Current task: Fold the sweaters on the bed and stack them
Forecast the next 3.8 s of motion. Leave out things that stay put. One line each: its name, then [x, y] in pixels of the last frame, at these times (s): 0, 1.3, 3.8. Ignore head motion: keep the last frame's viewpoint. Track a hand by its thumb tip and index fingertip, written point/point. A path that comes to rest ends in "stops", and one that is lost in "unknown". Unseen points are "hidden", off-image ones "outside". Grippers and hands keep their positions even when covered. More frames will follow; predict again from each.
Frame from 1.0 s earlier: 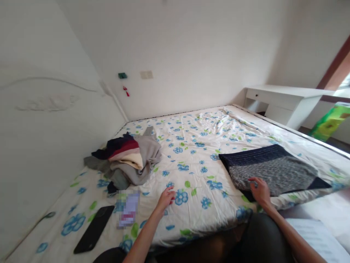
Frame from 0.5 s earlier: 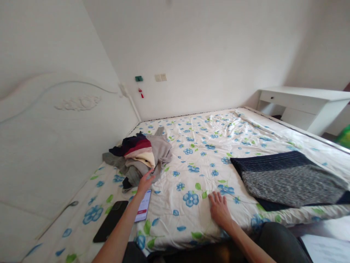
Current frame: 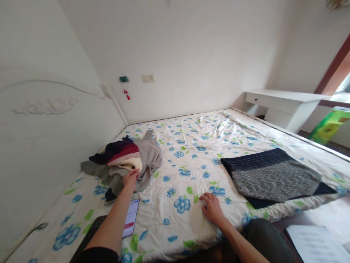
cream, burgundy and navy striped sweater: [121, 153] [154, 169] [186, 217]
left hand: [140, 171]/[139, 170] [193, 212]/[192, 215] [156, 189]/[156, 191]
right hand: [206, 208]/[200, 199] [202, 202]/[198, 194] [201, 181]/[205, 185]

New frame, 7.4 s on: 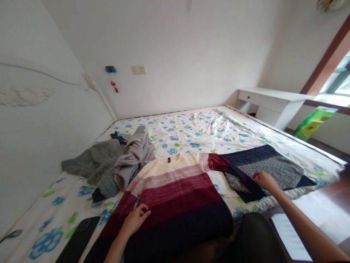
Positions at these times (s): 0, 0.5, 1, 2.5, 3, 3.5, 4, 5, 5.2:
cream, burgundy and navy striped sweater: [176, 198] [176, 199] [177, 200] [179, 203] [180, 204] [180, 202] [176, 209] [182, 204] [182, 204]

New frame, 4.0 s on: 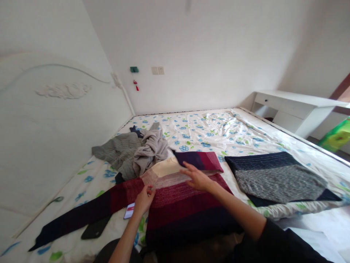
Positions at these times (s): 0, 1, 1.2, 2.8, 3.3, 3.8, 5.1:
left hand: [153, 190]/[152, 189] [155, 193]/[159, 185] [156, 196]/[160, 191] unknown
right hand: [190, 179]/[184, 168] [218, 172]/[220, 170] [221, 171]/[222, 169] [216, 182]/[214, 178] [216, 180]/[213, 177] [217, 181]/[214, 178] [214, 165]/[216, 165]

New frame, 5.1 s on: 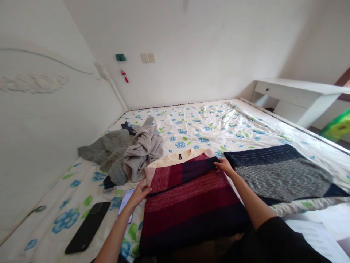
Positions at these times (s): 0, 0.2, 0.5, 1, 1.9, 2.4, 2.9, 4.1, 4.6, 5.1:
cream, burgundy and navy striped sweater: [188, 194] [189, 196] [190, 196] [189, 196] [189, 193] [193, 188] [192, 189] [191, 190] [193, 190] [192, 186]
left hand: [152, 187]/[149, 180] [153, 193]/[151, 182] [148, 193]/[147, 194] [149, 177]/[149, 178] [160, 157]/[156, 154] [163, 167]/[161, 167] [157, 181]/[154, 182] [169, 168]/[170, 163] [162, 164]/[159, 163] [165, 155]/[163, 152]
right hand: [212, 163]/[215, 163] [217, 164]/[218, 162] [220, 165]/[220, 164] [213, 166]/[215, 167] [213, 155]/[214, 150] [221, 159]/[223, 160] [225, 176]/[227, 176] [215, 166]/[215, 158] [218, 151]/[220, 149] [211, 144]/[214, 144]

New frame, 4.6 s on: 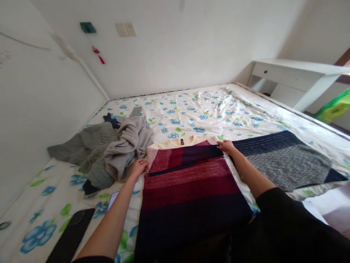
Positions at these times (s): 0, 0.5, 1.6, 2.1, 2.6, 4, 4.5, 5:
left hand: [152, 161]/[148, 160] [155, 150]/[152, 148] [144, 191]/[139, 187] [138, 200]/[135, 192] [161, 222]/[166, 214] [145, 211]/[139, 203] [136, 208]/[129, 200] [141, 211]/[141, 203]
right hand: [214, 143]/[216, 141] [207, 135]/[210, 135] [217, 166]/[219, 159] [220, 174]/[223, 167] [223, 189]/[224, 178] [224, 184]/[227, 176] [227, 178]/[230, 174] [227, 175]/[229, 171]

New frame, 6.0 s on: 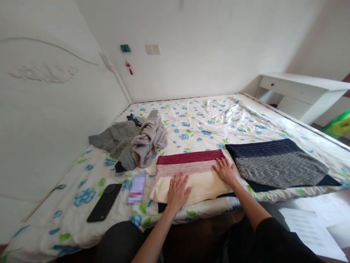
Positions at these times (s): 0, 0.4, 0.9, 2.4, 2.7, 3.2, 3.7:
left hand: [189, 187]/[187, 175] [183, 165]/[182, 159] [168, 164]/[162, 158] [203, 157]/[201, 151] [178, 159]/[175, 154] [169, 162]/[166, 156] [169, 162]/[165, 156]
right hand: [212, 167]/[215, 159] [214, 166]/[217, 159] [192, 161]/[197, 153] [214, 155]/[217, 149] unknown

